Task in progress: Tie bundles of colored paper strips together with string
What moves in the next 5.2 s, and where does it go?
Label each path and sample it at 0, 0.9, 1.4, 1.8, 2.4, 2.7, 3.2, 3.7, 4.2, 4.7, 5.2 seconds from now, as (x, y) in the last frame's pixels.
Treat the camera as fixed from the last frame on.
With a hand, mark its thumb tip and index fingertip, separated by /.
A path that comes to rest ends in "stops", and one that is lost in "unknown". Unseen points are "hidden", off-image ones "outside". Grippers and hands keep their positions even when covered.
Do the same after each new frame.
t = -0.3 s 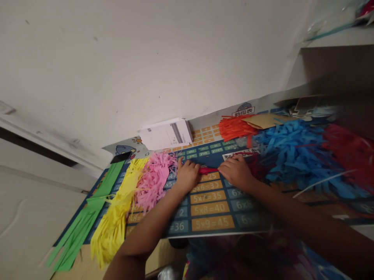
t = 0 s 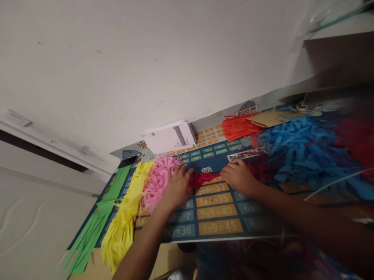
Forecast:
red fringed paper bundle: (207, 178) (222, 176) (222, 177) (222, 177) (221, 177) (219, 177) (222, 179) (223, 179) (222, 180) (214, 185) (216, 228)
left hand: (194, 182)/(197, 170) (212, 181)/(210, 180) (212, 181)/(213, 183) (212, 179)/(210, 182) (216, 181)/(218, 179) (217, 178)/(218, 179) (212, 181)/(216, 182) (214, 180)/(213, 182) (219, 184)/(219, 185) (206, 185)/(207, 186) (209, 208)/(212, 210)
right hand: (223, 173)/(224, 177) (232, 174)/(234, 176) (232, 174)/(235, 178) (231, 172)/(235, 175) (225, 175)/(227, 178) (221, 175)/(222, 176) (230, 175)/(231, 179) (231, 175)/(234, 177) (226, 178)/(225, 181) (209, 181)/(215, 186) (213, 207)/(217, 201)

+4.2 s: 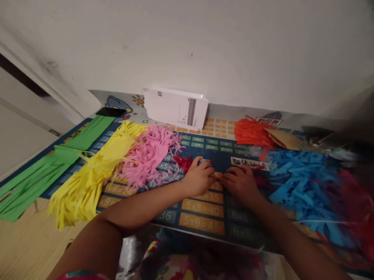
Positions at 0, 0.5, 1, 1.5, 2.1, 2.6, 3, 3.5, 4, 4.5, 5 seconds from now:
red fringed paper bundle: (218, 178) (224, 189) (220, 240) (213, 235) (200, 227) (204, 222) (210, 199) (217, 180) (216, 179) (215, 179) (213, 181)
left hand: (214, 181)/(213, 182) (216, 185)/(215, 185) (221, 217)/(221, 219) (210, 209)/(212, 210) (208, 198)/(207, 201) (221, 194)/(224, 194) (229, 175)/(232, 176) (229, 169)/(229, 173) (230, 171)/(230, 175) (229, 171)/(229, 170) (232, 173)/(232, 172)
right hand: (223, 179)/(221, 180) (223, 183)/(221, 187) (225, 216)/(225, 208) (243, 164)/(238, 163) (232, 165)/(230, 164) (228, 197)/(226, 194) (234, 178)/(232, 174) (236, 172)/(233, 174) (233, 173)/(230, 170) (233, 172)/(232, 169) (233, 172)/(231, 174)

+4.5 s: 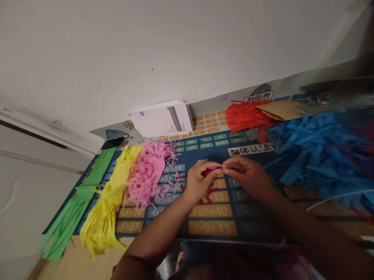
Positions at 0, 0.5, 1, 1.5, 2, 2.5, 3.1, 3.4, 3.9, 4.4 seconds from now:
red fringed paper bundle: (208, 181) (207, 184) (207, 182) (206, 183) (208, 186) (200, 199) (199, 262) outside (213, 256) (215, 247)
left hand: (220, 169)/(221, 167) (223, 171)/(224, 170) (220, 169)/(222, 165) (218, 169)/(220, 168) (226, 176)/(225, 173) (217, 180)/(218, 181) (224, 254)/(228, 255) (223, 246)/(228, 253) (220, 234)/(227, 242) (217, 225)/(224, 232)
right hand: (223, 170)/(223, 166) (223, 170)/(224, 171) (222, 168)/(220, 165) (223, 169)/(219, 167) (223, 172)/(226, 174) (221, 180)/(221, 176) (236, 247)/(228, 249) (234, 246)/(227, 247) (231, 235)/(224, 238) (228, 229)/(223, 229)

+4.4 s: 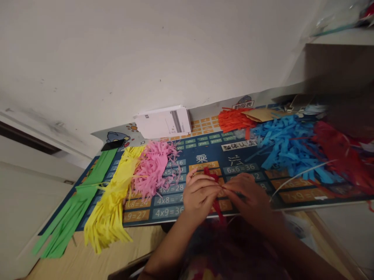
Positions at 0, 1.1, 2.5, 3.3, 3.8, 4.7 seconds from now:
red fringed paper bundle: (217, 202) (218, 200) (216, 207) (207, 214) (208, 211) (208, 205)
white string: (295, 177) (295, 177) hidden (224, 187) (222, 186) (223, 196)
left hand: (218, 187)/(223, 192) (219, 188)/(223, 192) (220, 185)/(217, 191) (214, 187)/(213, 190) unknown

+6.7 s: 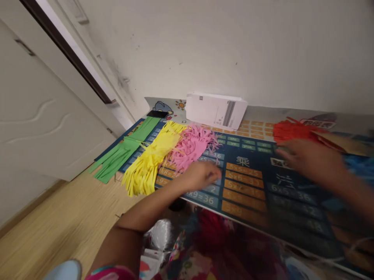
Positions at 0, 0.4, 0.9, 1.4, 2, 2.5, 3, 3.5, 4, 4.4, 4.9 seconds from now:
pink fringed paper sheet: hidden hidden hidden (196, 140) (195, 142) (186, 117) (245, 117) (249, 172) (251, 181) (251, 189) (253, 185)
left hand: (219, 177)/(220, 179) (199, 155)/(199, 156) (197, 147)/(195, 149) (195, 149)/(193, 153) (194, 147)/(191, 148) (175, 104)/(175, 105) (243, 145)/(244, 143) (241, 188)/(248, 186) (218, 180)/(221, 166) (244, 194)/(245, 189) (241, 193)/(242, 190)
right hand: (259, 149)/(262, 148) (219, 155)/(219, 154) (206, 150)/(203, 150) (206, 150)/(204, 151) (202, 156)/(200, 151) (196, 162)/(198, 156) (217, 167)/(214, 163) (254, 190)/(250, 184) (270, 196)/(265, 198) (255, 202)/(252, 193) (262, 197)/(259, 187)

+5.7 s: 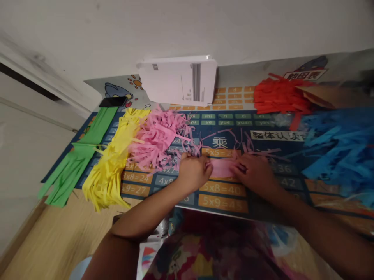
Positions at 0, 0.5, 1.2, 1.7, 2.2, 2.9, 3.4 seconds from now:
pink fringed paper sheet: (223, 167) (222, 167) (224, 167) (220, 160) (221, 162) (218, 164) (215, 162)
left hand: (210, 165)/(207, 165) (210, 165)/(207, 166) (215, 178)/(212, 172) (208, 166)/(207, 167) (208, 161)/(202, 166) (214, 174)/(211, 169) (208, 167)/(208, 164)
right hand: (233, 165)/(238, 170) (232, 161)/(240, 170) (238, 171)/(230, 169) (233, 161)/(233, 162) (230, 160)/(236, 162) (228, 168)/(227, 170) (223, 164)/(224, 164)

